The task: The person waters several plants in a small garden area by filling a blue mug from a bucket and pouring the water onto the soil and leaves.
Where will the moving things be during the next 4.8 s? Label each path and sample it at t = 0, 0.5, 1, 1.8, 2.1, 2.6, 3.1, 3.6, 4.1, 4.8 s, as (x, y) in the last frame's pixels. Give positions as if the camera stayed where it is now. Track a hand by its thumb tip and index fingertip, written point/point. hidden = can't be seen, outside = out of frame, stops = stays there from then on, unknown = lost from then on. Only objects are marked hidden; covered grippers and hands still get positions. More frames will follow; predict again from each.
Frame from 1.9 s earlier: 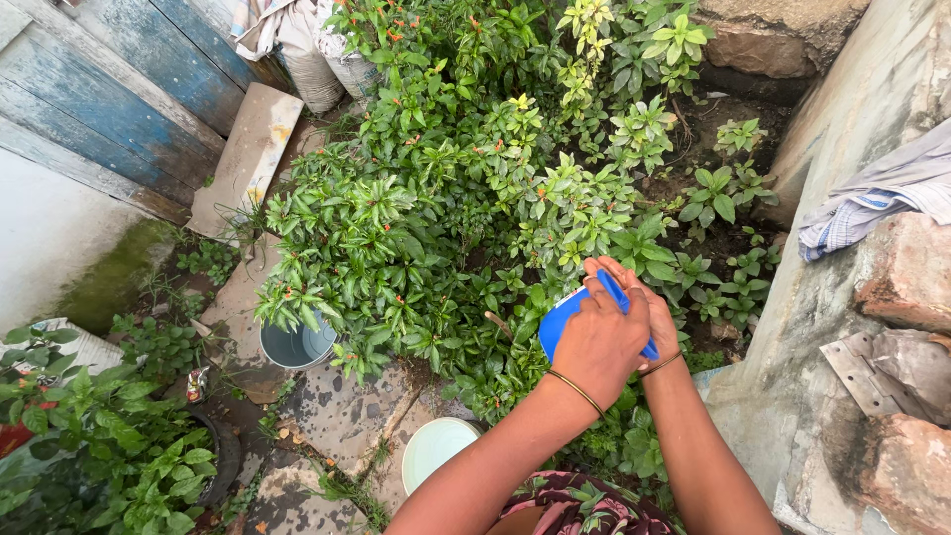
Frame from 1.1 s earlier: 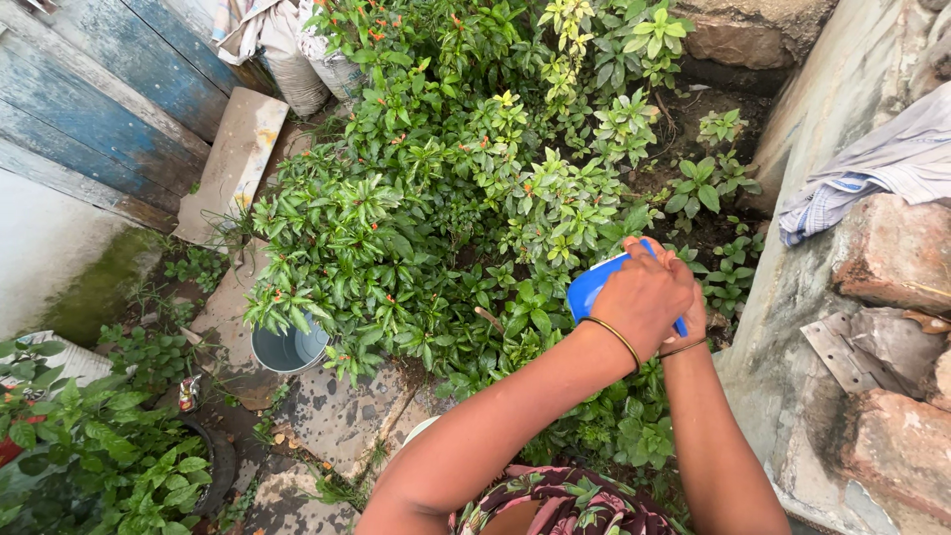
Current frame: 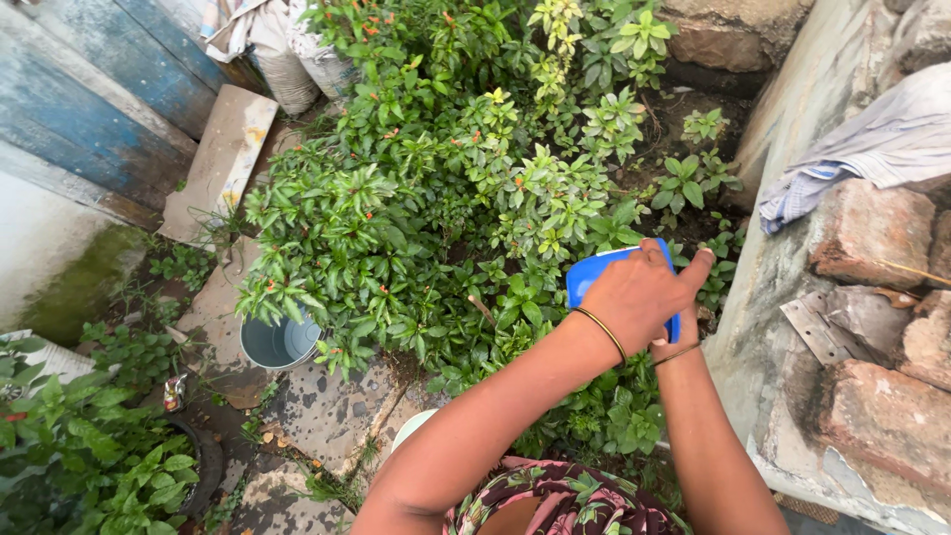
blue plastic mug: (614, 285) (523, 267) (453, 249) (407, 421) (422, 434) (449, 491) (466, 491) (458, 468) (422, 467) (367, 402)
left hand: (652, 328)/(701, 249) (573, 295)/(592, 215) (518, 238)/(512, 223) (416, 440)/(397, 434) (428, 453)/(414, 452) (446, 498)/(439, 491) (464, 494)/(457, 481) (458, 493)/(453, 482) (438, 465)/(428, 445) (373, 451)/(376, 393)
right hand: (647, 265)/(629, 247) (557, 238)/(534, 224) (483, 227)/(460, 217) (473, 241)/(459, 216) (436, 383)/(419, 379) (460, 494)/(456, 490) (473, 485)/(468, 479) (464, 480)/(467, 481) (436, 446)/(444, 468) (348, 469)/(343, 464)

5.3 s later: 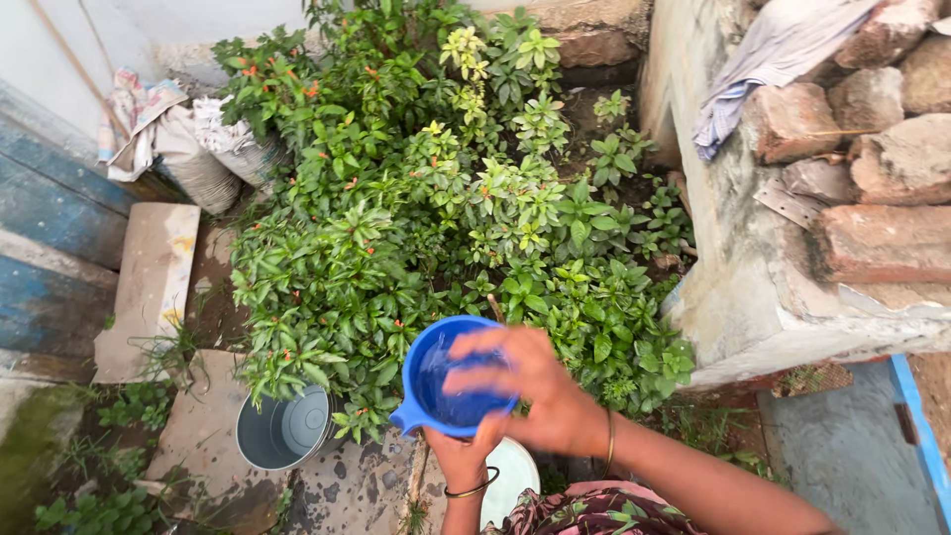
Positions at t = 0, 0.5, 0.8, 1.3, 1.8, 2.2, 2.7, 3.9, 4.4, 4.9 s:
blue plastic mug: (461, 377) (561, 322) (605, 277) (625, 229) (627, 224) (622, 222) (618, 218) (601, 222) (598, 222) (616, 214)
left hand: (497, 420)/(445, 385) (586, 373)/(513, 309) (626, 323)/(551, 263) (647, 274)/(575, 220) (649, 268)/(576, 215) (645, 265)/(572, 212) (638, 264)/(569, 208) (623, 269)/(561, 215) (620, 271)/(556, 215) (636, 263)/(565, 202)
right hand: (483, 431)/(461, 392) (618, 227)/(571, 228) (656, 193)/(613, 191) (675, 163)/(634, 160) (678, 161)/(639, 160) (675, 161)/(635, 158) (669, 161)/(631, 161) (649, 166)/(616, 168) (646, 166)/(613, 166) (666, 162)/(632, 162)

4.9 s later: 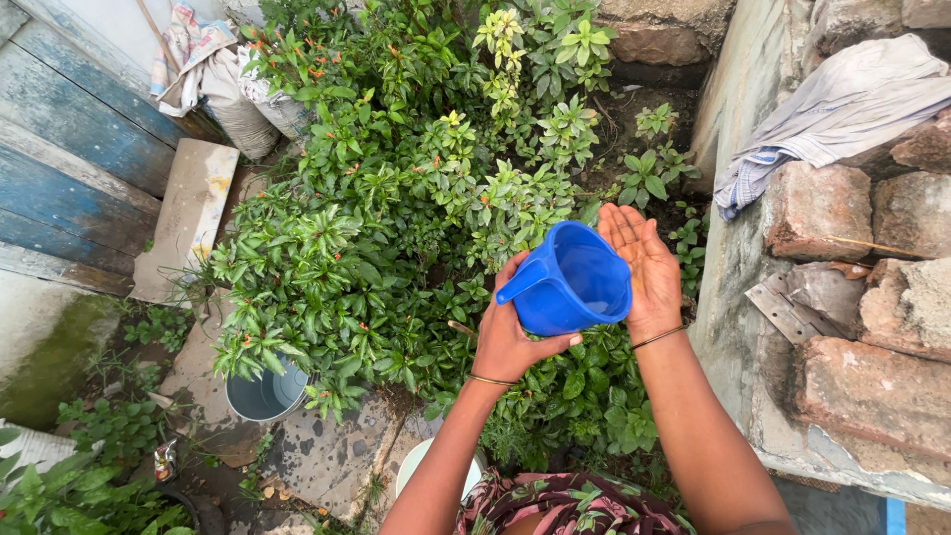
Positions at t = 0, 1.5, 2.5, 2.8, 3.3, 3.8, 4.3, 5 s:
blue plastic mug: (572, 281) (585, 304) (534, 352) (543, 380) (635, 405) outside outside outside
left hand: (579, 341)/(523, 254) (587, 370)/(534, 269) (540, 418)/(506, 340) (546, 450)/(514, 356) (627, 491)/(600, 361) outside/(937, 376) outside outside
right hand: (657, 219)/(625, 208) (679, 244)/(645, 233) (620, 286)/(600, 277) (651, 318)/(622, 299) (776, 369)/(743, 332) outside outside outside

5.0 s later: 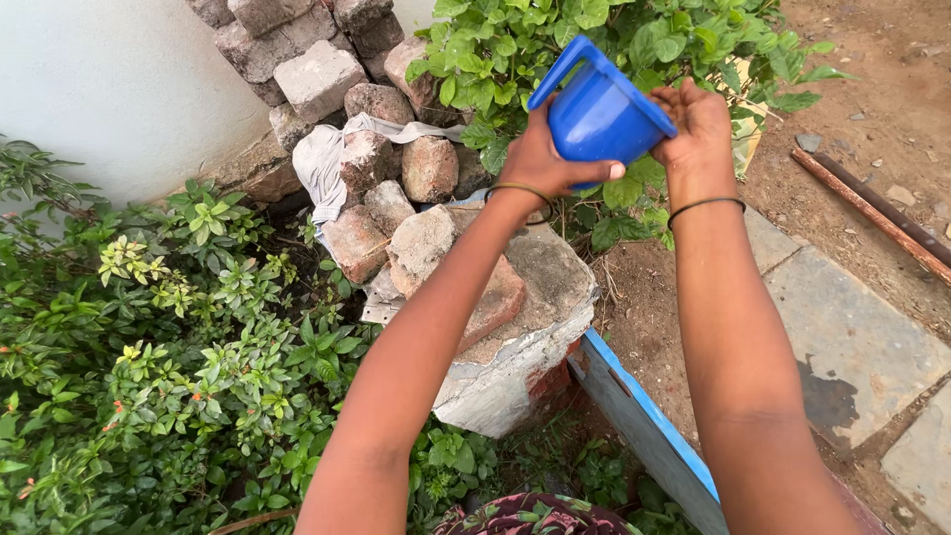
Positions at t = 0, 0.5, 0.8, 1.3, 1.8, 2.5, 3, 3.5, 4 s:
blue plastic mug: (603, 113) (583, 118) (582, 123) (595, 118) (589, 132) (568, 143) (576, 127) (576, 107) (588, 93)
left hand: (617, 174)/(553, 95) (589, 176)/(536, 102) (581, 178)/(534, 108) (598, 176)/(547, 99) (598, 180)/(547, 111) (577, 197)/(523, 121) (581, 186)/(533, 104) (579, 169)/(532, 86) (574, 164)/(540, 53)
right hand: (694, 79)/(658, 85) (658, 103)/(628, 111) (651, 109)/(625, 116) (664, 106)/(640, 112) (661, 103)/(633, 113) (634, 124)/(607, 131) (639, 123)/(612, 136) (635, 116)/(622, 113) (634, 120)/(617, 109)

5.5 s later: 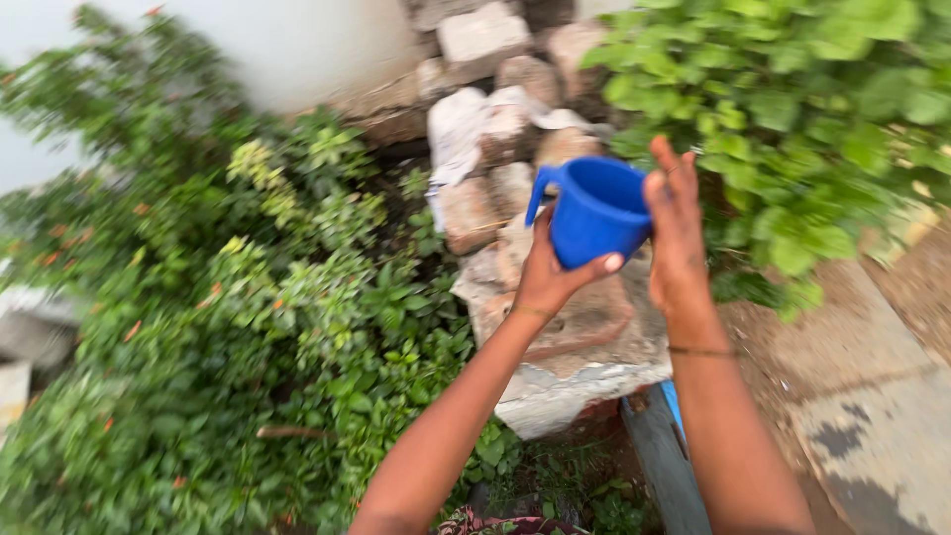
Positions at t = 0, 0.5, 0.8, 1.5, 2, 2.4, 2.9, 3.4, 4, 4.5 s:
blue plastic mug: (597, 213) (325, 446) outside outside outside outside outside outside outside outside
left hand: (614, 262)/(561, 201) (341, 462)/(334, 437) outside outside outside outside outside outside outside outside
right hand: (656, 180)/(660, 144) (305, 457)/(290, 417) outside outside outside outside outside outside outside outside/(175, 534)

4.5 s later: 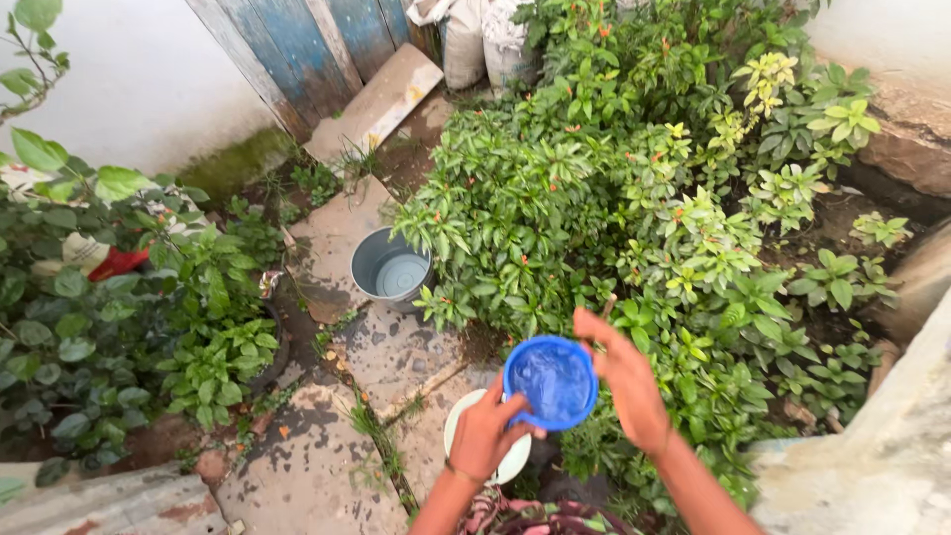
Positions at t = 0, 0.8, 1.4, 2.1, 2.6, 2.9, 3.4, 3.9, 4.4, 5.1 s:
blue plastic mug: (550, 383) (614, 300) (623, 292) (552, 281) (407, 279) (388, 284) (449, 270) (477, 218) (486, 183) (492, 165)
left hand: (540, 432)/(526, 413) (602, 343)/(589, 311) (624, 338)/(601, 304) (539, 327)/(524, 302) (390, 319)/(383, 294) (368, 323)/(361, 298) (422, 305)/(422, 279) (453, 251)/(459, 222) (463, 214)/(474, 181) (468, 195)/(473, 168)
right hand: (596, 357)/(579, 325) (659, 242)/(623, 237) (676, 244)/(641, 242) (639, 222)/(619, 215) (504, 231)/(486, 225) (496, 242)/(476, 233) (566, 251)/(544, 237) (576, 218)/(551, 206) (580, 189)/(562, 180) (577, 179)/(577, 170)

